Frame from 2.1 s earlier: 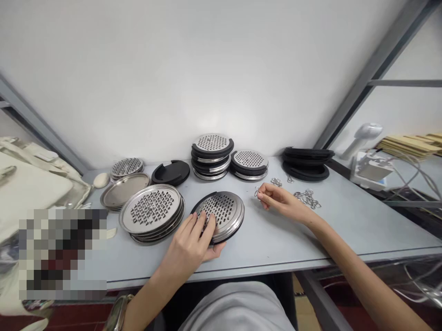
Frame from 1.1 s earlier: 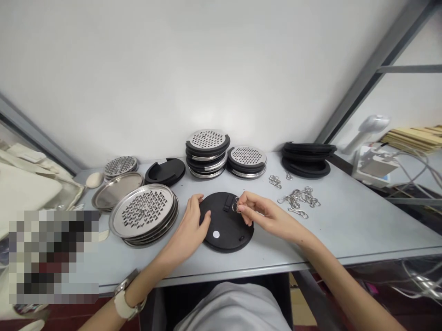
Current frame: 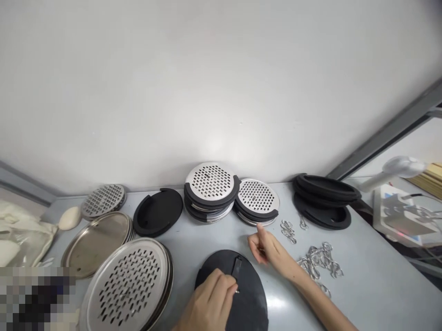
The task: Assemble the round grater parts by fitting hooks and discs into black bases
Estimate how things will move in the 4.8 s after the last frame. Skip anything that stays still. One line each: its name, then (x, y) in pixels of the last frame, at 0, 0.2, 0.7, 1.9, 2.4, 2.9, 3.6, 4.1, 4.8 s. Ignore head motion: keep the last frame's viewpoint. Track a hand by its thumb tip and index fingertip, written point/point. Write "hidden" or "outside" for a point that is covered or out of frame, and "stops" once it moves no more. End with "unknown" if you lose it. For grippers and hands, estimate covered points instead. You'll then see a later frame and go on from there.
black round base with metal grater disc: (232, 293) (232, 293) (232, 293) (232, 293) (232, 293) (232, 293) (230, 301) (211, 285) (212, 284)
small metal hook: (236, 291) (237, 287) (238, 281) (230, 269) (230, 261) (231, 269) (238, 247) (236, 247) (233, 252)
left hand: (230, 289)/(237, 291) (231, 299)/(243, 294) (227, 278)/(231, 276) (219, 271)/(219, 274) (225, 269)/(222, 268) (223, 267)/(223, 269) (231, 285)/(237, 269) (220, 273)/(229, 260) (224, 268)/(228, 263)
right hand: (258, 224)/(258, 261) (253, 227)/(254, 258) (262, 229)/(253, 271) (234, 272)/(226, 267) (236, 261)/(229, 253) (235, 263)/(232, 266) (241, 247)/(238, 233) (237, 243)/(242, 255) (234, 250)/(245, 263)

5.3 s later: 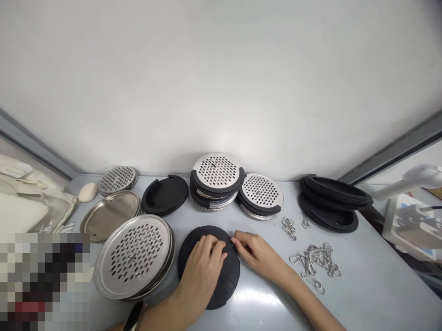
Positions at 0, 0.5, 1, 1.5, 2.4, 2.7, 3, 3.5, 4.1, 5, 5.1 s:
left hand: (222, 252)/(227, 249) (222, 253)/(225, 250) (227, 246)/(228, 244) (227, 245)/(227, 243) (229, 244)/(237, 234) (229, 243)/(237, 235) (230, 243)/(236, 234) (229, 244)/(236, 234) (229, 247)/(240, 229) stops

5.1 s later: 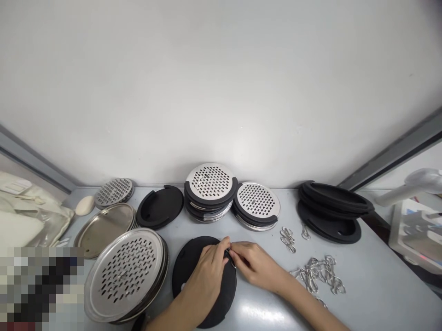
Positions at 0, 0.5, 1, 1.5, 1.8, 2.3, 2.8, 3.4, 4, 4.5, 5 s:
left hand: (225, 261)/(233, 241) (224, 260)/(233, 242) (223, 262)/(233, 243) (225, 258)/(231, 244) (224, 256)/(232, 243) (222, 257)/(223, 259) (223, 260)/(223, 262) (228, 266)/(226, 265) (227, 269)/(227, 264) (229, 271)/(230, 267) (229, 271)/(231, 266)
right hand: (232, 253)/(234, 264) (232, 252)/(233, 263) (232, 253)/(233, 263) (233, 253)/(236, 264) (232, 253)/(236, 264) (231, 253)/(242, 265) (234, 258)/(241, 264) (232, 259)/(241, 263) (235, 258)/(245, 265) (235, 258)/(245, 265) (231, 261)/(241, 269)

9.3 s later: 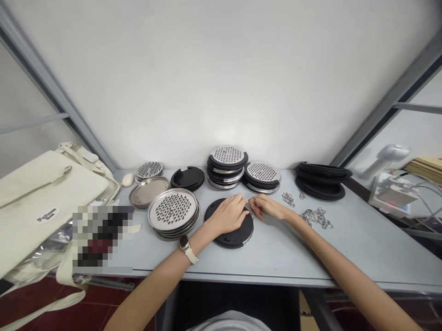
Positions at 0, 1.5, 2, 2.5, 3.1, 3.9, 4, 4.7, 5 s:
right hand: (255, 204)/(260, 212) (249, 211)/(256, 211) (250, 211)/(257, 211) (248, 209)/(256, 212) stops

